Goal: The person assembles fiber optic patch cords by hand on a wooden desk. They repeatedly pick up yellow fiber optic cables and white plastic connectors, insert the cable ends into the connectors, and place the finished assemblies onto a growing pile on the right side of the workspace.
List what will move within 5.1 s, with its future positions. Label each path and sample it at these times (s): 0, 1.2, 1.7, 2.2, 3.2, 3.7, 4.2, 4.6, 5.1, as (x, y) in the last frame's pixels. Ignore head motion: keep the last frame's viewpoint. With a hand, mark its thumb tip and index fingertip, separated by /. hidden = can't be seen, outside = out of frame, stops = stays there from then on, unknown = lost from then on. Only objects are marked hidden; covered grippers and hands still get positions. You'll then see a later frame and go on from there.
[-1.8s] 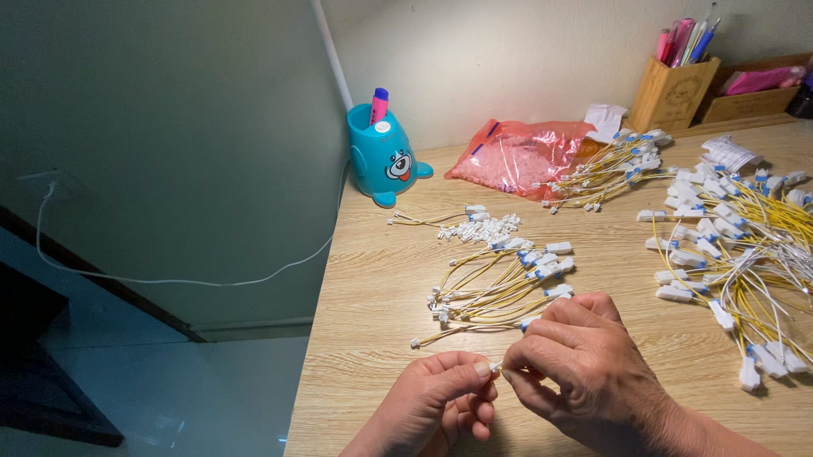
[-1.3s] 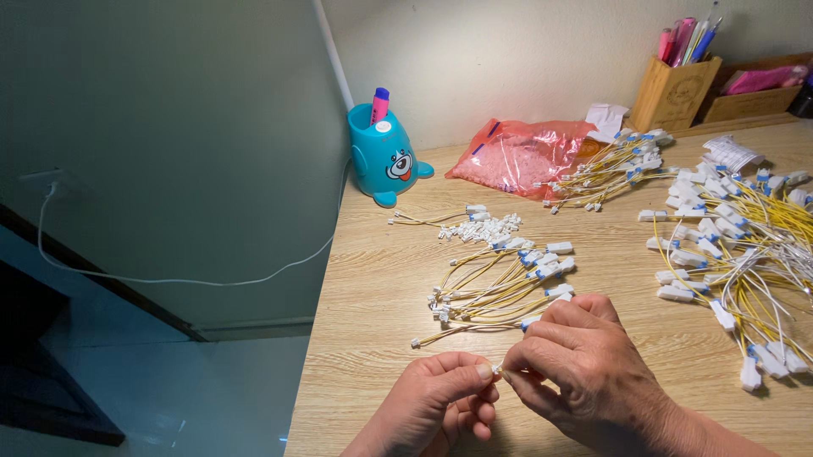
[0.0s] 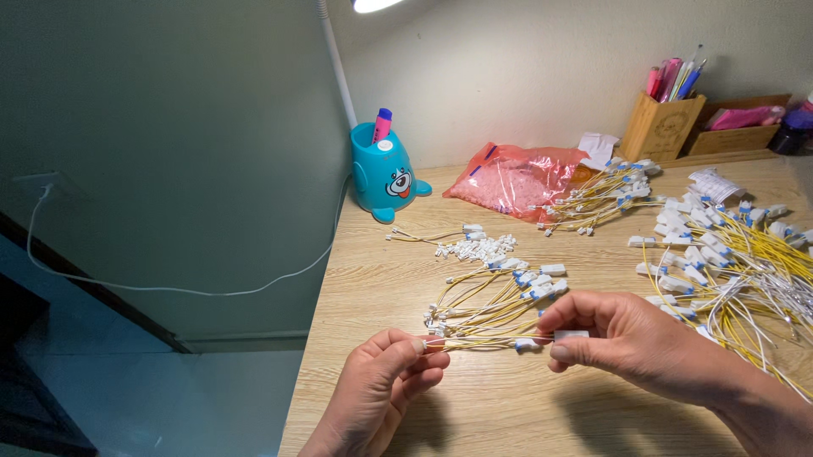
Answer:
yellow and white cable with connectors: (493, 338) (497, 332) (501, 322) (515, 330) (515, 330) (515, 330) (515, 330) hidden hidden
bundle of yellow and white cables: (495, 302) (495, 302) (495, 302) (495, 302) (495, 302) (495, 302) (495, 302) (495, 339) (507, 319)
left hand: (425, 342)/(426, 349) (438, 336)/(429, 342) (443, 330)/(446, 322) (432, 337)/(436, 323) (473, 290)/(471, 291) (473, 312)/(467, 310) (476, 297)/(472, 303) (446, 283)/(453, 280) (449, 295)/(449, 287)
right hand: (550, 353)/(540, 336) (563, 291)/(555, 321) (554, 296)/(548, 320) (578, 276)/(573, 268) (510, 269)/(506, 254) (537, 283)/(545, 279) (506, 265)/(497, 259) (544, 422)/(480, 302) (497, 343)/(494, 325)

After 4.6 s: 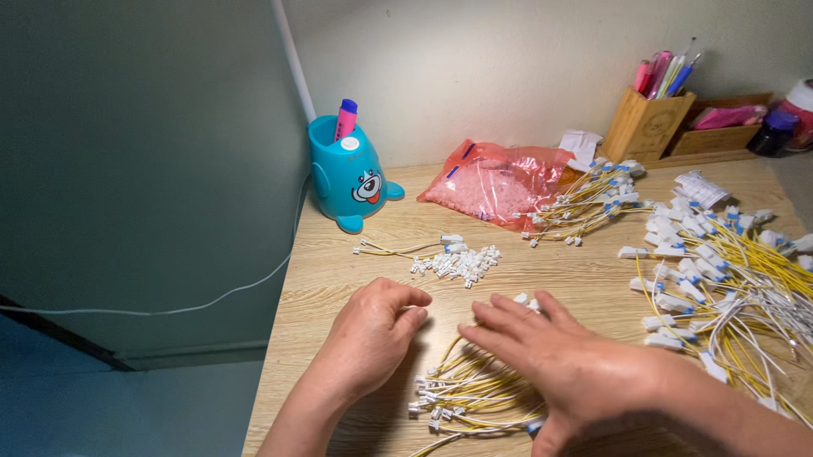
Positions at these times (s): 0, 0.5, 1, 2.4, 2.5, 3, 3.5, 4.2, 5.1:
bundle of yellow and white cables: (485, 387) (497, 357) (492, 351) (633, 122) (633, 119) (573, 208) (595, 203) stops
small white plastic connector: hidden hidden hidden hidden hidden hidden (445, 377) (446, 360) (446, 360)
left hand: (423, 310)/(430, 304) (425, 319)/(425, 307) (424, 322)/(425, 309) (421, 317)/(425, 309) (419, 317)/(424, 309) (423, 318)/(424, 311) (434, 392)/(440, 380) (447, 362)/(441, 331) (447, 368)/(466, 357)
right hand: outside/(461, 329) (482, 376)/(478, 353) (482, 345)/(485, 347) (615, 145)/(635, 139) (639, 130)/(650, 129) (576, 196)/(573, 199) (685, 248)/(667, 238) (670, 307)/(680, 325) (504, 373)/(521, 393)

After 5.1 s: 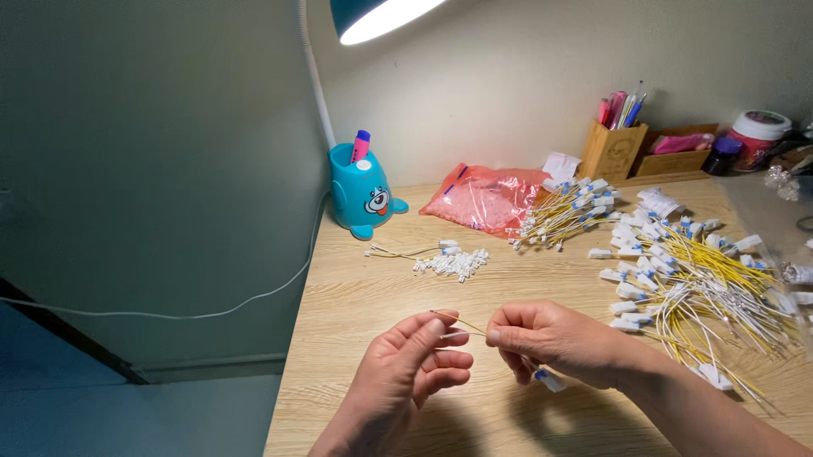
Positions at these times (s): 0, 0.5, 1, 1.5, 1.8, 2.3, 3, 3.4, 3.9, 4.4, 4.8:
yellow and white cable with connectors: (495, 340) (489, 346) (484, 346) (482, 341) (485, 343) (480, 350) (475, 372) (465, 368) (464, 360) stops
left hand: (441, 321)/(456, 319) (449, 338)/(449, 338) (442, 348)/(440, 349) (431, 356)/(440, 352) (430, 359)/(442, 368) (426, 351)/(423, 368) (437, 362)/(435, 373) (442, 338)/(442, 348) (446, 332)/(444, 336) (441, 338)/(441, 333) (442, 343)/(442, 338)
right hand: (487, 335)/(501, 351) (506, 351)/(497, 352) (529, 317)/(520, 307) (528, 312)/(522, 295) (532, 305)/(524, 286) (530, 325)/(522, 309) (482, 343)/(481, 345) (455, 359)/(456, 364) (462, 350)/(461, 358) stops

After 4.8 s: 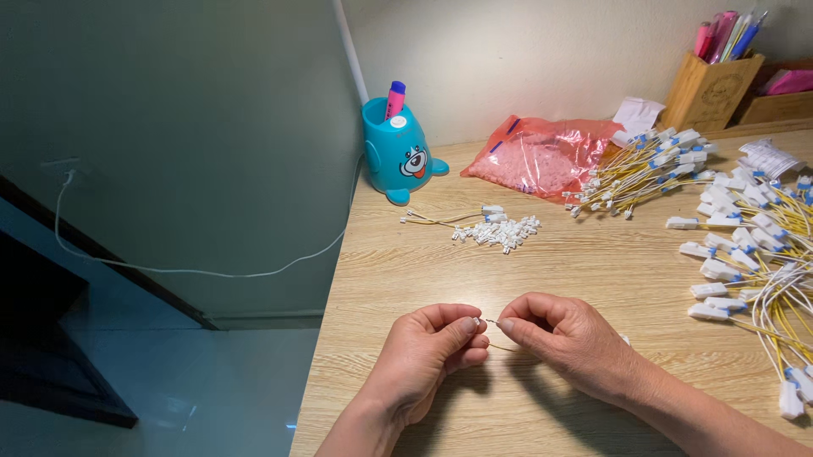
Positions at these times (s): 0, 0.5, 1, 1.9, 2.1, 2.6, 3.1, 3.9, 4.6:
yellow and white cable with connectors: (506, 341) (506, 344) (508, 348) (509, 351) (509, 350) (508, 352) (508, 354) (538, 338) (533, 346)
small white plastic connector: (476, 321) (482, 323) (488, 327) (486, 328) (487, 327) (489, 332) (494, 334) (480, 324) (480, 324)
left hand: (479, 322)/(480, 315) (482, 325)/(484, 312) (486, 327)/(486, 319) (486, 327)/(478, 312) (486, 328)/(479, 311) (488, 333)/(482, 315) (491, 335)/(483, 316) (480, 326)/(475, 307) (481, 324)/(477, 308)
right hand: (502, 325)/(501, 338) (504, 326)/(508, 345) (502, 328)/(507, 348) (506, 326)/(520, 346) (506, 326)/(520, 346) (509, 331)/(522, 348) (506, 333)/(515, 350) (560, 278)/(545, 265) (599, 343)/(596, 329)

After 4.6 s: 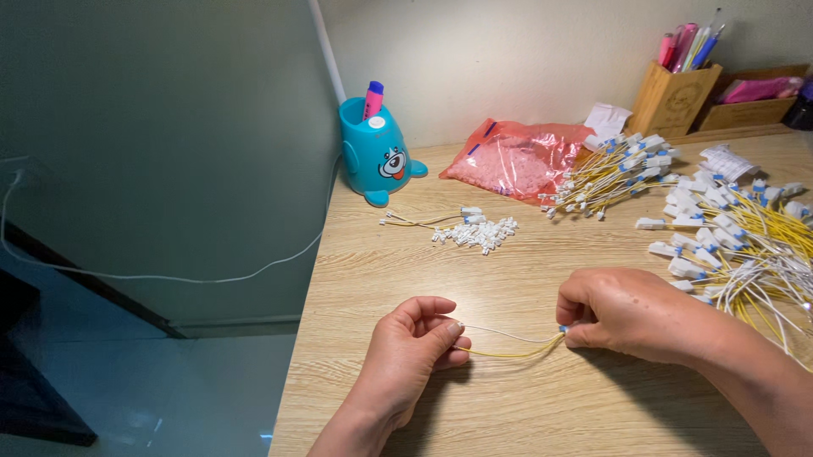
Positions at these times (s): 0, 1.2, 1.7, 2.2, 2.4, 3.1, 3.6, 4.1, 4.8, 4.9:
yellow and white cable with connectors: (511, 347) (472, 337) (474, 327) stops
right hand: (573, 341)/(571, 328) (477, 339)/(487, 336) (479, 328)/(490, 330) (482, 322)/(494, 333) (482, 323)/(493, 330) (478, 327)/(491, 332) (480, 326)/(492, 332) (483, 321)/(490, 332) (478, 325)/(489, 330) (477, 325)/(488, 329)

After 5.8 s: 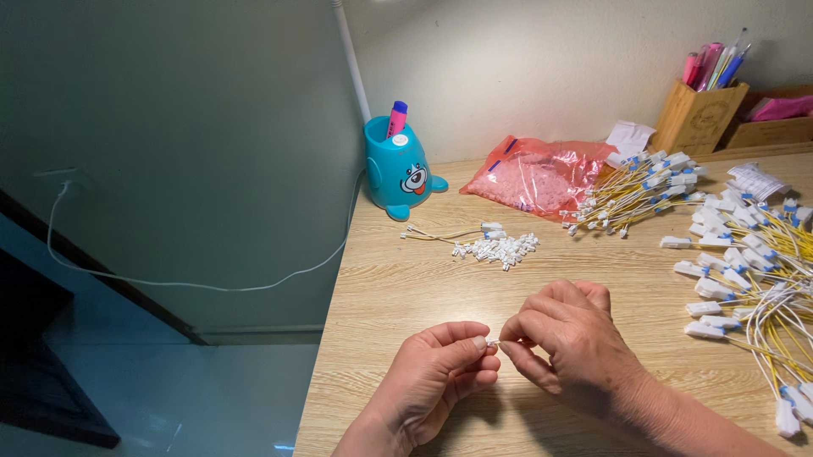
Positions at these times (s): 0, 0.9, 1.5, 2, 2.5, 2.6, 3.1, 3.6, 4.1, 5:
right hand: (504, 339)/(511, 347) (503, 339)/(516, 344) (521, 333)/(518, 351) (507, 338)/(514, 346) stops

